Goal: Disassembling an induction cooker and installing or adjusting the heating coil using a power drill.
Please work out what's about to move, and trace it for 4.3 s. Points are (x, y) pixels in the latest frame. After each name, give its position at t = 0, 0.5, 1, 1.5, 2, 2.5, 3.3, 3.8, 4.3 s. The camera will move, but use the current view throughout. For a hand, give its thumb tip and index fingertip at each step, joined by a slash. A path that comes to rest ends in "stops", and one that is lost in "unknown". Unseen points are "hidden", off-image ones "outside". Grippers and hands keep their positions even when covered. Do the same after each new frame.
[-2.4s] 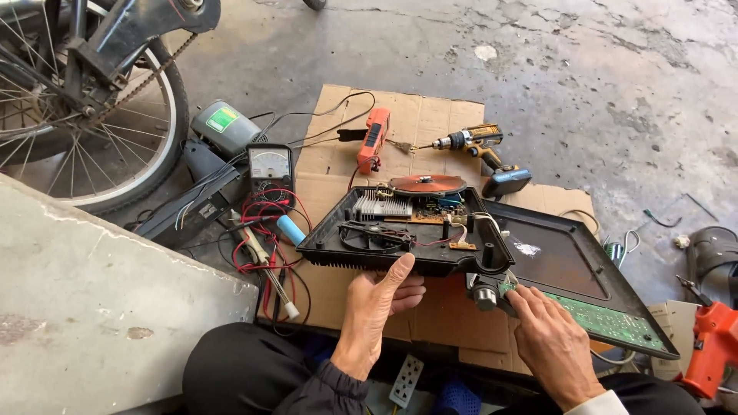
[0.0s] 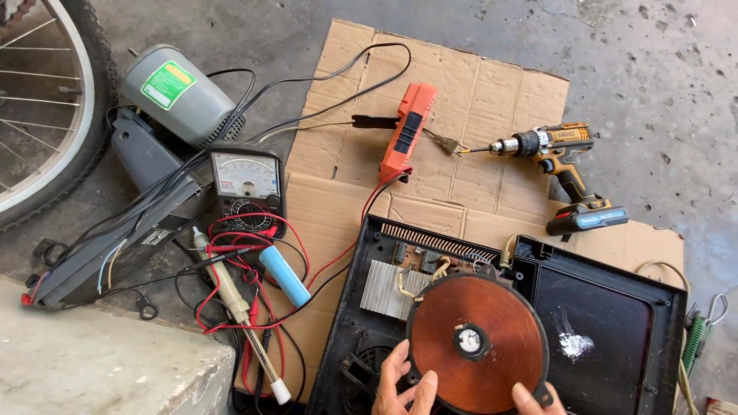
round copper heating coil: (475, 342) (478, 338) (428, 322) (320, 298) (321, 300) (323, 304) (316, 313) stops
yellow and black cordless drill: (559, 159) (559, 159) (559, 159) (559, 159) (581, 150) outside (578, 341) (538, 335) (527, 321)
left hand: (434, 370)/(406, 344) (429, 381)/(408, 346) (429, 381)/(403, 345) (328, 340)/(304, 326) (324, 341)/(296, 325) (320, 340)/(301, 329) (313, 355)/(304, 335) (318, 350)/(306, 337) (318, 348)/(303, 337)
right hand: (514, 389)/(515, 379) (520, 384)/(520, 357) (431, 363)/(443, 357) (582, 173)/(606, 166) (564, 179)/(579, 171) outside (538, 369)/(535, 326) (506, 370)/(518, 332) (490, 352)/(505, 314)

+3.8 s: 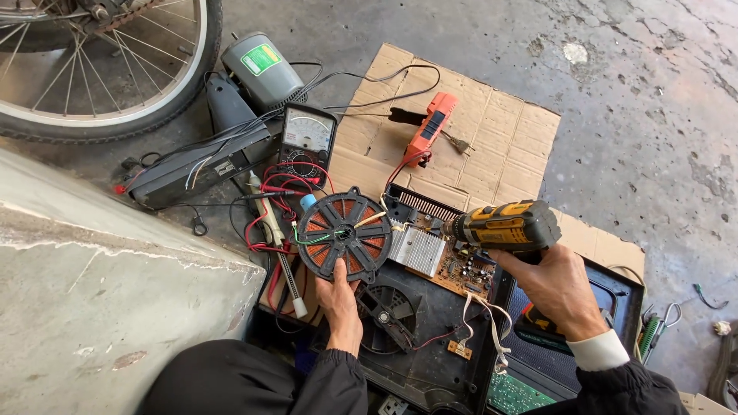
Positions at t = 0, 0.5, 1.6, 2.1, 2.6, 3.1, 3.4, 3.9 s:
round copper heating coil: (344, 236) (343, 236) (346, 234) (346, 235) (350, 233) (346, 228) (341, 228) (370, 188)
yellow and black cordless drill: (513, 236) (506, 232) (456, 193) (457, 201) (476, 206) (485, 202) (512, 205) (650, 276)
left hand: (340, 262)/(328, 258) (340, 261)/(325, 259) (341, 264)/(330, 262) (341, 265)/(329, 261) (345, 263)/(332, 255) (340, 260)/(323, 246) (338, 259)/(322, 244) (366, 213)/(358, 200)
right hand: (489, 253)/(500, 236) (478, 247)/(491, 228) (445, 224)/(461, 229) (439, 226)/(455, 231) (455, 233)/(468, 239) (469, 233)/(469, 212) (493, 238)/(488, 217) (599, 264)/(606, 246)

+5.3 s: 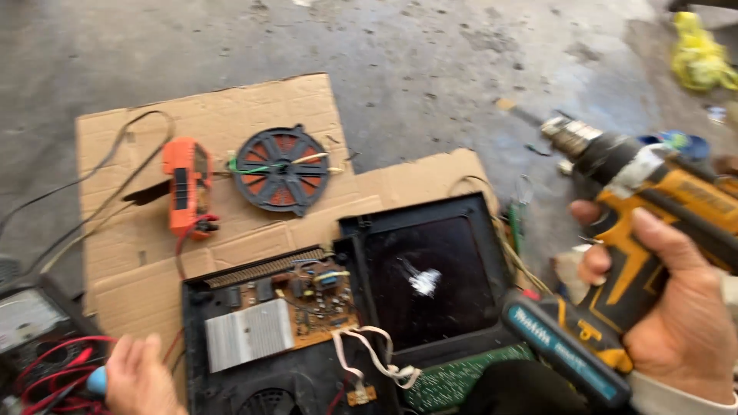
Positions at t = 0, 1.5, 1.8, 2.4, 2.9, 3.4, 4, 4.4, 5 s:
black cooker base with fan and circuit board: (288, 352) (288, 352) (288, 352) (303, 355) (264, 387) outside outside (243, 413) outside
cooker glass lid with green control board: (436, 297) (436, 297) (436, 297) (450, 297) (474, 294) (513, 300) (525, 311) (528, 280) (373, 226)
left hand: (155, 335)/(130, 334) (196, 366)/(193, 364) outside/(171, 414) outside outside outside outside outside outside

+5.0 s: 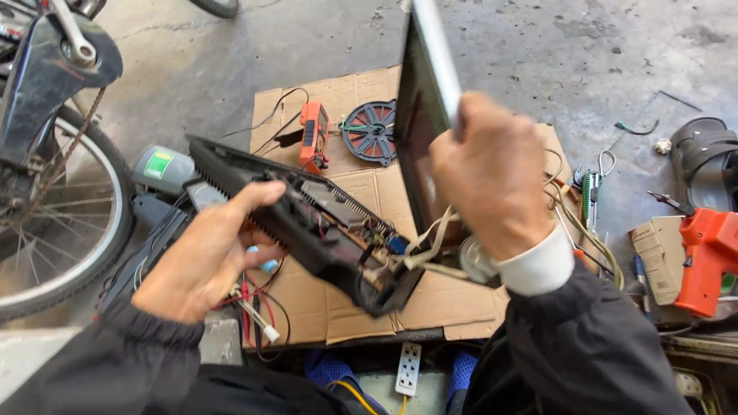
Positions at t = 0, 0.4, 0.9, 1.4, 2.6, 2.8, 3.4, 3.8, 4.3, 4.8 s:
black cooker base with fan and circuit board: (314, 228) (312, 234) (323, 196) (345, 175) (325, 197) (313, 196) (307, 225) (290, 238) (290, 240) (286, 253)
cooker glass lid with green control board: (427, 127) (391, 114) (379, 108) (379, 92) (369, 105) (376, 95) (340, 115) (324, 127) (325, 124) (442, 150)
left hand: (279, 188)/(286, 199) (261, 199)/(274, 210) (284, 131)/(275, 140) (334, 109)/(323, 115) (290, 138)/(277, 150) (276, 137)/(265, 148) (252, 176)/(252, 185) (233, 204)/(220, 211) (253, 221)/(255, 231) (263, 267)/(263, 262)
right hand: (458, 134)/(462, 142) (405, 147)/(414, 127) (397, 142)/(390, 97) (415, 142)/(402, 99) (403, 151)/(386, 112) (413, 146)/(397, 108) (381, 172)/(360, 125) (357, 187)/(340, 134) (359, 186)/(350, 135) (478, 180)/(481, 126)

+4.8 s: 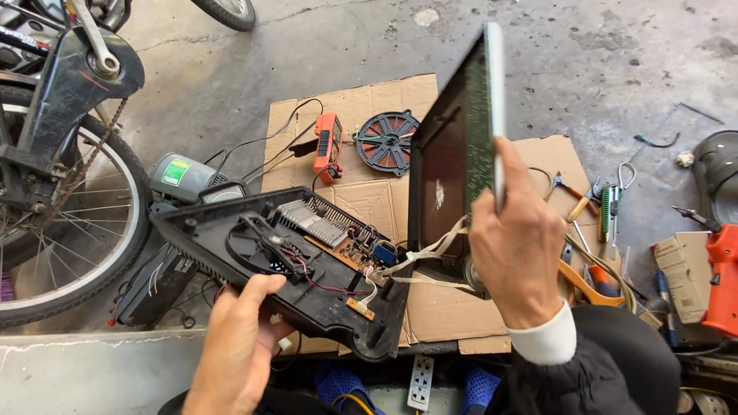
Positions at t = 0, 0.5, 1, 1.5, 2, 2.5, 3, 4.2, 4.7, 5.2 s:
black cooker base with fan and circuit board: (302, 263) (320, 281) (342, 303) (350, 293) (357, 288) (351, 286) stops
cooker glass lid with green control board: (459, 161) (523, 198) (537, 271) (532, 253) (503, 255) (494, 254) (494, 254) (494, 254) (494, 254) (501, 259)
left hand: (280, 276)/(279, 271) (312, 326)/(295, 307) (344, 370)/(331, 351) (363, 363)/(357, 340) (370, 368)/(373, 357) (367, 362)/(376, 361) (388, 359)/(390, 367) (369, 371)/(352, 378) (379, 376)/(357, 377) (363, 368)/(354, 370)
right hand: (497, 193)/(501, 138) (528, 267)/(575, 233) (516, 347)/(544, 330) (514, 327)/(538, 297) (476, 336)/(469, 336) (459, 346)/(454, 370) (463, 314)/(460, 314) (388, 255)/(393, 256) (389, 256)/(395, 260) (542, 228)/(564, 237)

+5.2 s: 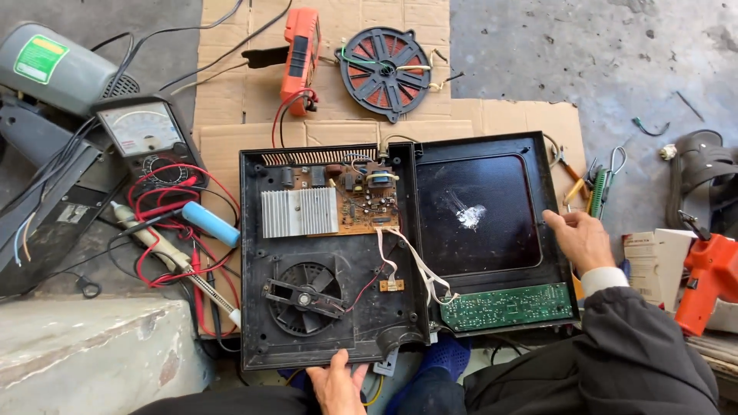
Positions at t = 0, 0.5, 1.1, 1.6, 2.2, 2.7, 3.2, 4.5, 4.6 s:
black cooker base with fan and circuit board: (332, 251) (332, 251) (332, 251) (332, 251) (332, 251) (342, 234) (339, 224) (390, 176) (390, 176)
cooker glass lid with green control board: (490, 233) (483, 221) (487, 212) (488, 210) (497, 185) stops
left hand: (341, 351)/(327, 350) (336, 363)/(324, 364) (326, 349)/(304, 346) unknown
right hand: (550, 212)/(561, 220) (568, 199)/(566, 212) (571, 195)/(570, 203) (569, 197)/(571, 207) (548, 172)/(550, 162) (497, 189)/(499, 172) (460, 202)/(461, 185) (483, 164)/(454, 181) (482, 161)/(452, 179)

